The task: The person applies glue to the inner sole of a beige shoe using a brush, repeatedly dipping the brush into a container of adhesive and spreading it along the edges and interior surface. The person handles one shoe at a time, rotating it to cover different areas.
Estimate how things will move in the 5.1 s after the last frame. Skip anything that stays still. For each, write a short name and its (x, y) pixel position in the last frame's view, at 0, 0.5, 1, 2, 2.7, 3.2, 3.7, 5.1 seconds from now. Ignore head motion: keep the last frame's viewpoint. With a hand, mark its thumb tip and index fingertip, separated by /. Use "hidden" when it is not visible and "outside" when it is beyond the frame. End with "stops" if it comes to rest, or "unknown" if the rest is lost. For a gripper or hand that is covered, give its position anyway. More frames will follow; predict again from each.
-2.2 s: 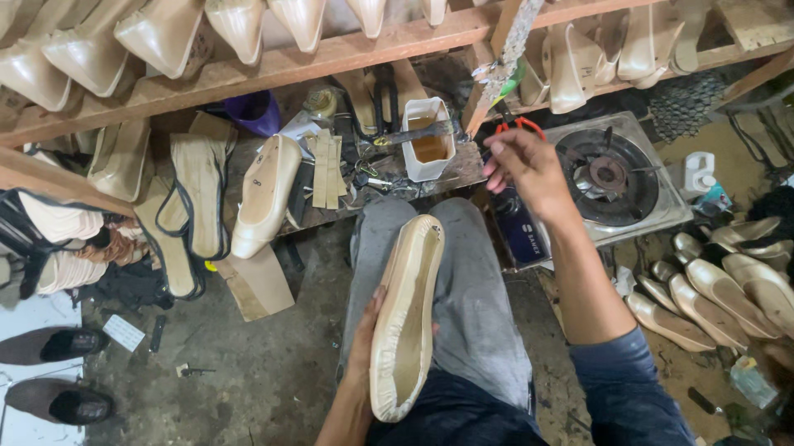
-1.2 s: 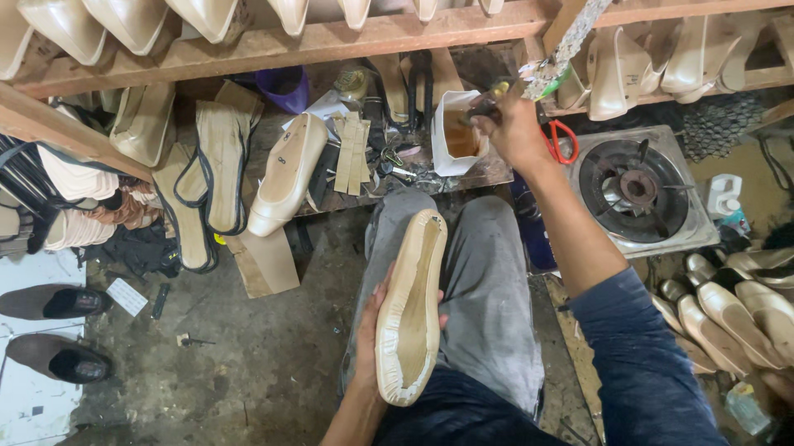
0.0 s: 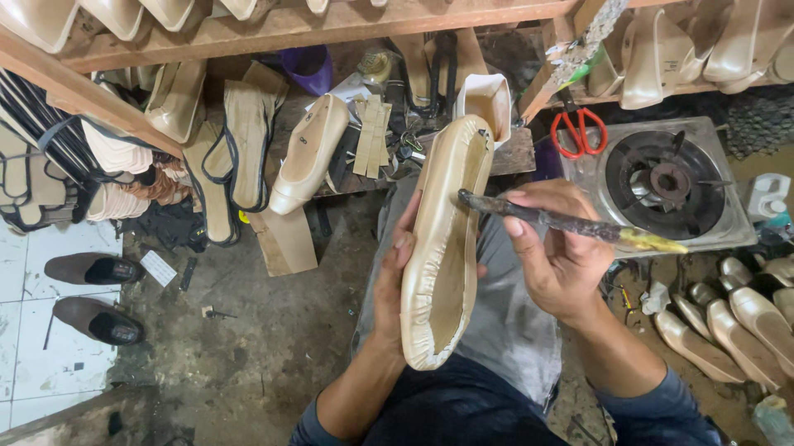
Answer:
beige flat shoe: (445, 243) (437, 256) (445, 253) (452, 264) (442, 253) (438, 249) (436, 245) (436, 230)
glue brush with yellow-tipped handle: (571, 223) (569, 194) (558, 258) (591, 236) (533, 318) (518, 327) (487, 366) (548, 134)
left hand: (399, 239)/(424, 188) (394, 242)/(429, 201) (394, 267)/(421, 201) (401, 282)/(426, 209) (397, 261)/(413, 203) (395, 256)/(411, 201) (392, 247)/(408, 198) (395, 225)/(418, 190)
right hand: (508, 219)/(519, 200) (517, 195)/(527, 175) (503, 231)/(518, 218) (514, 213)/(526, 195) (479, 284)/(482, 268) (464, 300)/(463, 267) (460, 325)/(447, 294) (516, 167)/(514, 153)

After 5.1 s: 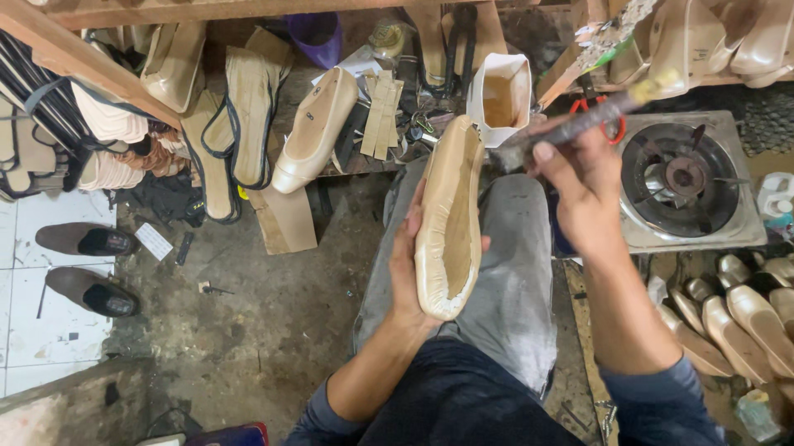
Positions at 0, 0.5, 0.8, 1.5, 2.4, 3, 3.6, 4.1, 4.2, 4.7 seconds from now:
beige flat shoe: (450, 218) (473, 222) (477, 227) (470, 225) (467, 227) (465, 228) (459, 228) (407, 226) (402, 223) (412, 221)
glue brush with yellow-tipped handle: (583, 121) (591, 213) (596, 183) (560, 277) (539, 310) (525, 349) (517, 292) (522, 89) (513, 89) (546, 82)
left hand: (409, 211)/(433, 174) (428, 229)/(444, 174) (435, 232)/(446, 177) (432, 225)/(450, 165) (432, 209)/(459, 168) (429, 210)/(456, 170) (422, 214)/(445, 180) (401, 265)/(402, 212) (426, 276)/(378, 206) (443, 262)/(371, 200)
right hand: (540, 155)/(538, 140) (528, 221)/(529, 203) (533, 206)/(531, 188) (503, 268)/(501, 253) (502, 311)/(486, 269) (491, 325)/(478, 298) (493, 301)/(487, 284) (513, 110)/(519, 98) (505, 108)/(513, 96) (530, 102)/(538, 100)

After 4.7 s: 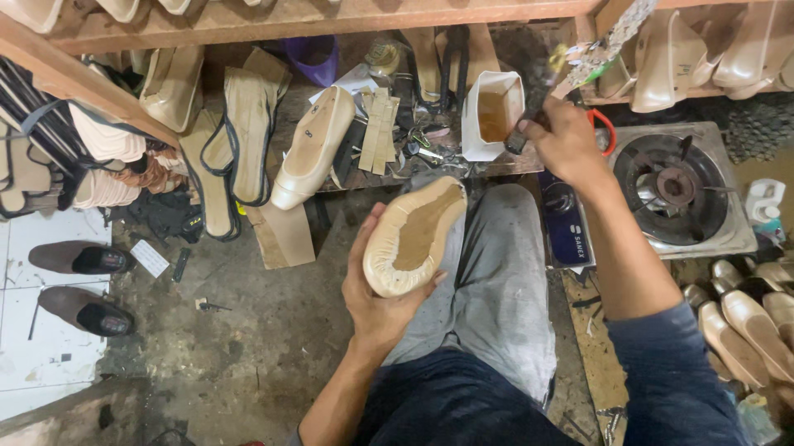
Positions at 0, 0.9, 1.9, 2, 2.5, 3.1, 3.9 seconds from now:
beige flat shoe: (412, 237) (485, 245) (474, 237) (476, 239) (477, 239) (483, 244) (485, 248)
glue brush with yellow-tipped handle: (537, 99) (623, 233) (608, 327) (593, 295) (599, 353) (601, 343) (598, 337)
left hand: (443, 276)/(372, 217) (511, 298)/(453, 269) (500, 286)/(443, 244) (503, 287)/(445, 245) (501, 290)/(447, 242) (508, 293)/(451, 236) (510, 300)/(454, 233)
right hand: (523, 118)/(530, 115) (544, 247)/(545, 229) (516, 273)/(522, 268) (522, 263)/(527, 254) (516, 310)/(522, 291) (524, 315)/(524, 287) (523, 299)/(523, 283)

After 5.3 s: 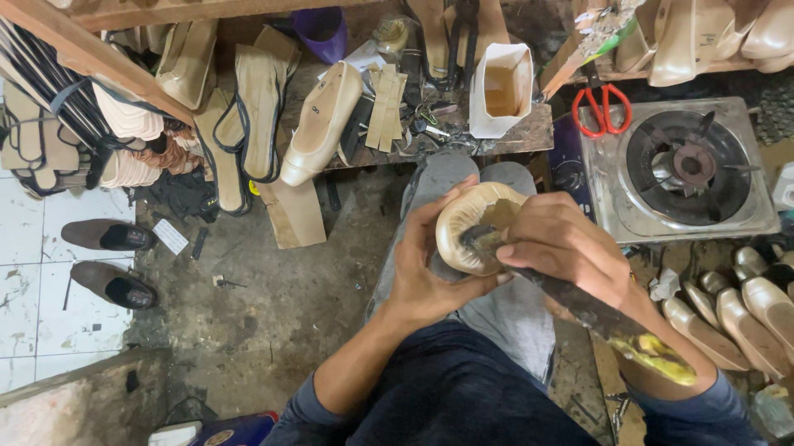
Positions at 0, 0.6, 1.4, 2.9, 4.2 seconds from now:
beige flat shoe: (478, 225) (475, 230) (474, 232) (475, 235) (458, 233)
glue brush with yellow-tipped handle: (578, 305) (567, 301) (568, 314) (562, 301) (556, 73)
left hand: (506, 281)/(458, 192) (507, 290)/(466, 195) (506, 291)/(465, 190) (498, 291)/(466, 194) (405, 208)/(436, 195)
right hand: (513, 274)/(508, 242) (507, 282)/(501, 236) (504, 281)/(503, 244) (507, 281)/(505, 242) (539, 101)/(562, 98)

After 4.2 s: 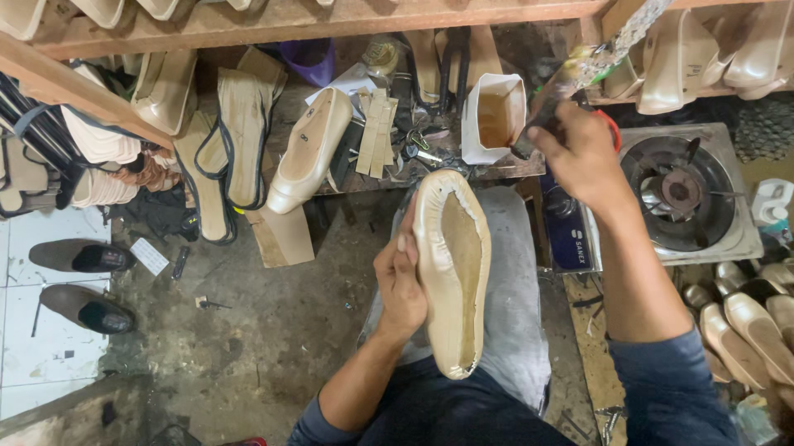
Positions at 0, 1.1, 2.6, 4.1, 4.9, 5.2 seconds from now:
beige flat shoe: (453, 273) (478, 306) (469, 328) (461, 325) (441, 298) (448, 298)
glue brush with yellow-tipped handle: (548, 105) (611, 314) (557, 339) (551, 361) (562, 149) (501, 108)
left hand: (398, 249)/(430, 232) (440, 293)/(441, 234) (425, 269)/(450, 220) (426, 251)/(448, 220) (396, 222)/(442, 220) (397, 263)/(422, 218)
right hand: (531, 133)/(554, 130) (527, 278)/(544, 257) (510, 301)/(508, 270) (513, 325)/(501, 294) (524, 156)/(528, 143) (495, 126)/(505, 114)

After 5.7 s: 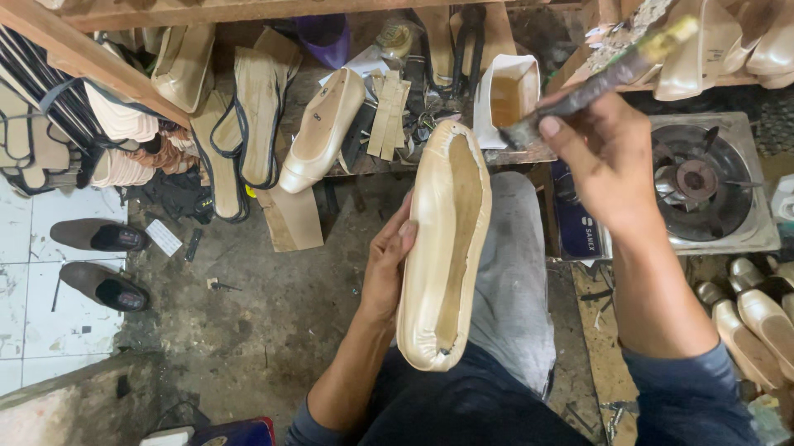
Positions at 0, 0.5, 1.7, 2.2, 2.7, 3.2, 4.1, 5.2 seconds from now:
beige flat shoe: (444, 245) (457, 270) (448, 262) (452, 260) (449, 245) (450, 242) (449, 243) (441, 260)
glue brush with yellow-tipped handle: (598, 84) (591, 177) (547, 282) (552, 285) (540, 369) (540, 376) (551, 288) (584, 236)
left hand: (414, 228)/(427, 189) (434, 258)/(439, 204) (419, 245)/(425, 198) (420, 244)/(428, 195) (416, 230)/(422, 186) (418, 227)/(422, 183) (419, 232)/(424, 186) (390, 252)/(437, 204)
right hand: (549, 131)/(548, 114) (524, 190)/(527, 169) (506, 268)/(497, 251) (502, 268)/(501, 240) (499, 333)/(487, 293) (506, 351)/(487, 311) (487, 313)/(474, 298) (525, 237)/(529, 217)

